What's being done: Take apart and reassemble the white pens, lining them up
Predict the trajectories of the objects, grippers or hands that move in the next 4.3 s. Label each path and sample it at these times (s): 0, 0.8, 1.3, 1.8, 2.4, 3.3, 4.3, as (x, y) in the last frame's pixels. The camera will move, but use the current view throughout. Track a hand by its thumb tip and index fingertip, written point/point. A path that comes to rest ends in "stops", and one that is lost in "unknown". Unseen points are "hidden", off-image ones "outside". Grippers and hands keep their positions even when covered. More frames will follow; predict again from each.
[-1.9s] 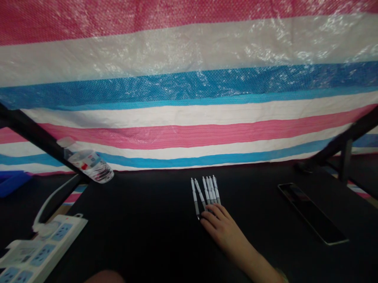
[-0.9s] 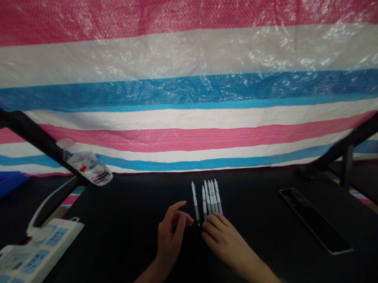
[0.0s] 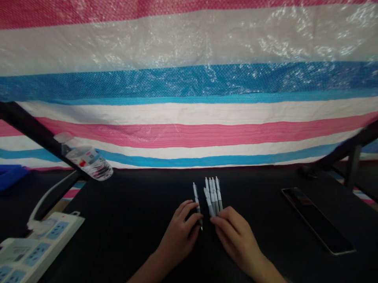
white pen with grey grip: (210, 208) (193, 220) (196, 222) (195, 222) stops
left hand: (193, 225)/(205, 218) (189, 206)/(191, 204) (196, 210)/(196, 210) (194, 206)/(195, 204) (193, 206)/(195, 203) (186, 200)/(187, 199) (193, 209)/(192, 210)
right hand: (218, 222)/(210, 222) (202, 240)/(193, 236) (204, 235)/(201, 260) (200, 239)/(197, 248) (200, 240)/(196, 246) (196, 264)/(201, 261) (200, 253)/(205, 255)

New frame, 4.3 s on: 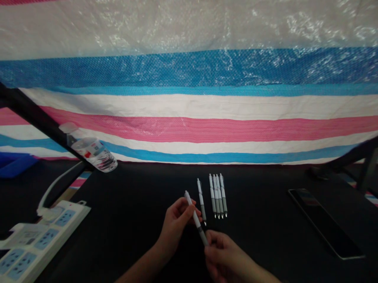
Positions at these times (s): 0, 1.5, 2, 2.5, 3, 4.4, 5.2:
white pen with grey grip: (197, 220) (197, 217) (197, 216) (194, 217) (196, 218) (198, 201) (199, 202)
white pen with grey grip: (213, 196) (213, 196) (213, 196) (213, 196) (213, 196) (213, 196) (214, 204)
left hand: (197, 205)/(196, 205) (194, 203)/(195, 201) (195, 204)/(195, 204) (195, 202)/(187, 185) (199, 206)/(191, 190) (203, 191)/(199, 181) (200, 225)/(204, 219)
right hand: (204, 248)/(207, 250) (207, 229)/(204, 245) (209, 229)/(208, 246) (204, 239)/(196, 244) (204, 241)/(197, 244) (206, 241)/(202, 248) (215, 231)/(209, 231)

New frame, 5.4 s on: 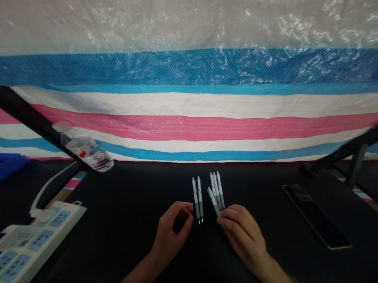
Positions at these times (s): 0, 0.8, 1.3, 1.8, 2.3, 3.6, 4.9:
white pen with grey grip: (216, 207) (196, 225) (196, 221) (194, 222) (194, 223) (194, 229) (193, 221)
left hand: (191, 216)/(194, 208) (189, 210)/(192, 209) (185, 203)/(188, 201) (186, 203)/(189, 201) (184, 202)/(188, 200) (189, 210)/(192, 208) (186, 206)/(187, 202)
right hand: (223, 224)/(217, 223) (206, 235)/(196, 254) (209, 227)/(201, 248) (206, 230)/(200, 247) (206, 233)/(201, 246) (201, 260)/(206, 254) (208, 229)/(202, 249)

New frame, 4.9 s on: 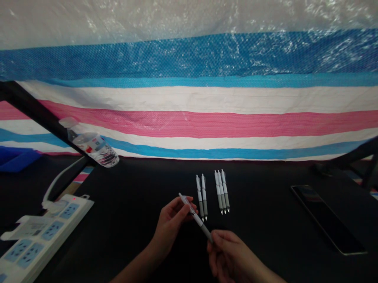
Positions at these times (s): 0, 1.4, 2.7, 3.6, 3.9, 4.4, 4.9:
white pen with grey grip: (197, 219) (194, 217) (197, 198) (198, 194) stops
white pen with grey grip: (219, 192) (219, 192) (219, 192) (219, 192) (219, 192) (223, 202) (215, 218)
left hand: (190, 204)/(191, 200) (191, 199)/(183, 189) (196, 190)/(195, 177) (205, 220)/(211, 202) (200, 224)/(209, 208) (198, 222)/(205, 213) (203, 221)/(200, 208)
right hand: (212, 228)/(206, 247) (206, 242)/(197, 246) (204, 249)/(198, 247) (222, 218)/(211, 209) (218, 215)/(213, 213) (229, 221)/(220, 214) (243, 210)/(242, 219)

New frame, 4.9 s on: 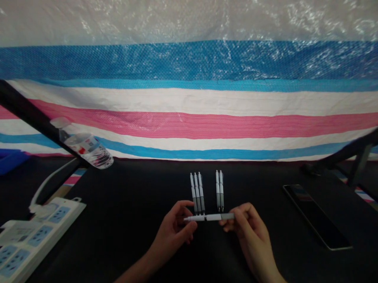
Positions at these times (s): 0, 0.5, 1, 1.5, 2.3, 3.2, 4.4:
white pen with grey grip: (210, 218) (197, 225) (198, 225) (193, 222) stops
left hand: (198, 221)/(195, 208) (189, 213)/(187, 221) (190, 210)/(186, 221) (185, 206)/(187, 208) (185, 204)/(187, 206) (181, 199)/(182, 204) (183, 202)/(182, 207)
right hand: (236, 210)/(236, 218) (208, 229)/(200, 246) (206, 235)/(202, 240) (203, 239)/(204, 242) (205, 236)/(204, 240) (202, 243)/(208, 245) (202, 243)/(209, 246)

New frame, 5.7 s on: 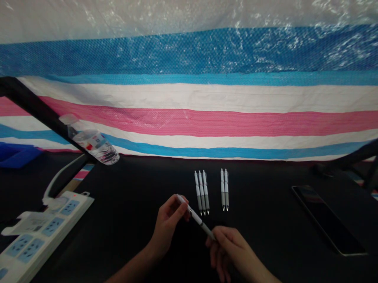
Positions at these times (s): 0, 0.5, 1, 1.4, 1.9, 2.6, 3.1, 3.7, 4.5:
white pen with grey grip: (197, 218) (197, 216) (198, 218) (198, 217) (199, 213) (197, 219) (195, 218) (194, 216) (192, 191)
left hand: (188, 202)/(188, 207) (188, 202)/(187, 206) (187, 204)/(188, 207) (188, 204)/(189, 206) (194, 207)/(196, 202) (200, 209)/(192, 190) (197, 205)/(190, 188) (194, 202)/(188, 187) (195, 184)/(189, 169)
right hand: (212, 227)/(207, 243) (208, 233)/(214, 246) (211, 237)/(215, 254) (209, 237)/(214, 253) (208, 232)/(205, 247) (208, 232)/(202, 236) stops

